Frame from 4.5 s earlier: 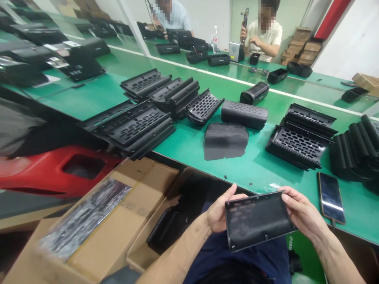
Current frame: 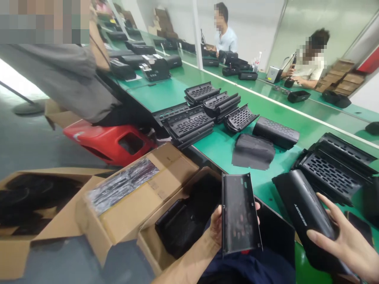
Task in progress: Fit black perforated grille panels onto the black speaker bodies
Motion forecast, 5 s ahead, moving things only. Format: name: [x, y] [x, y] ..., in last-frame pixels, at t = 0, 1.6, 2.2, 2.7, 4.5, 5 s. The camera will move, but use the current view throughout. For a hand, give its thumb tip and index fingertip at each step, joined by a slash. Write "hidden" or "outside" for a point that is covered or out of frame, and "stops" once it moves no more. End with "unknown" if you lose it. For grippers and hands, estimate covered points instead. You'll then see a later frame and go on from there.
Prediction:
black grille panel with mesh lining: [240, 215] [254, 232] [253, 233] [254, 233] [257, 240] [251, 239]
left hand: [219, 208]/[256, 208] [236, 221]/[263, 228] [232, 222]/[258, 228] [236, 217]/[268, 225] [230, 209]/[249, 226] [237, 226]/[234, 217]

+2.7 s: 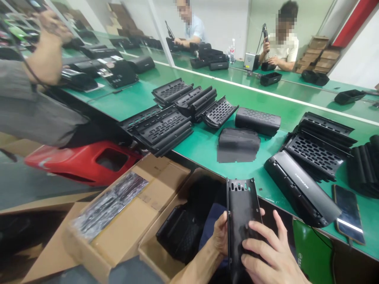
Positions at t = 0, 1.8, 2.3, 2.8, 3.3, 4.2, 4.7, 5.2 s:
black grille panel with mesh lining: [243, 225] [249, 230] [244, 230] [247, 231] [248, 231] [246, 229] [251, 226] [257, 222]
left hand: [224, 213]/[258, 213] [218, 206]/[241, 218] [228, 221]/[226, 212] [229, 218]/[229, 213] [227, 217]/[228, 214] [229, 215]/[229, 213] [232, 219]/[232, 210] [231, 217]/[235, 201]
right hand: [243, 257]/[241, 261] [264, 212]/[269, 213] [264, 220]/[267, 226] [266, 216]/[275, 229] [267, 214]/[277, 229] [266, 216]/[273, 230] [268, 220]/[270, 218] [282, 211]/[275, 212]

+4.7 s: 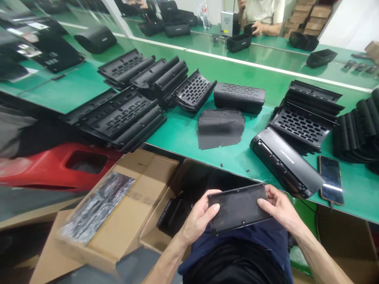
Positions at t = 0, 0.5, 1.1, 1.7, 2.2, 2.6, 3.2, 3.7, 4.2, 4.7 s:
black grille panel with mesh lining: [239, 207] [244, 204] [244, 206] [240, 232] [232, 221] [231, 211] [228, 204] [231, 205] hidden hidden
black speaker body with white logo: [286, 163] [286, 163] [286, 163] [286, 163] [286, 163] [283, 168] [274, 177] [276, 181] [248, 198] [257, 202]
left hand: [219, 205]/[220, 195] [216, 204]/[222, 186] [215, 204]/[222, 186] unknown
right hand: [256, 200]/[258, 197] [269, 190]/[263, 191] [270, 189]/[263, 191] [261, 192]/[252, 196] [286, 172]/[283, 163] [289, 167]/[294, 154] [277, 183]/[280, 150] [273, 183]/[279, 149] [254, 213]/[258, 166] [255, 206]/[260, 160]

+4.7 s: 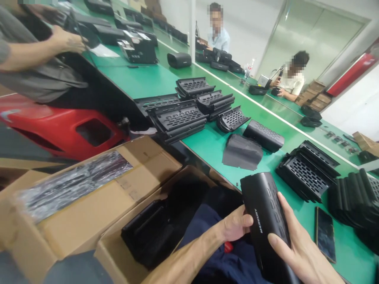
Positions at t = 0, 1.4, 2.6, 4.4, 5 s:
black grille panel with mesh lining: hidden hidden [295, 227] outside outside
black speaker body with white logo: [269, 227] [277, 203] [284, 206] [254, 280] [253, 282]
left hand: [254, 222]/[271, 211] [254, 204]/[257, 156] [290, 234]/[266, 165] [245, 271]/[240, 234] [242, 265]/[238, 237]
right hand: [269, 229]/[278, 192] [297, 236]/[310, 210] [296, 229]/[322, 194] outside/[279, 270] outside/[275, 278]

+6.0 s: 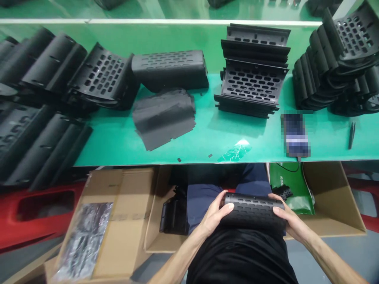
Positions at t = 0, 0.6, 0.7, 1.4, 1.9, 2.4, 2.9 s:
black grille panel with mesh lining: [253, 211] [255, 224] [258, 229] [251, 230] [251, 216] [249, 210] [252, 207]
black speaker body with white logo: [253, 212] [255, 217] [257, 220] [251, 217] [251, 216] [249, 212] [252, 210]
left hand: [230, 205]/[227, 189] [234, 233]/[227, 189] [232, 238]/[226, 193] [229, 210]/[228, 194] [228, 215]/[227, 190] [230, 209]/[228, 192] [233, 218]/[227, 190]
right hand: [274, 208]/[269, 196] [288, 225]/[275, 198] [293, 225]/[281, 198] [273, 218]/[272, 198] [271, 203]/[267, 197] [275, 218]/[268, 194] [279, 213]/[269, 194]

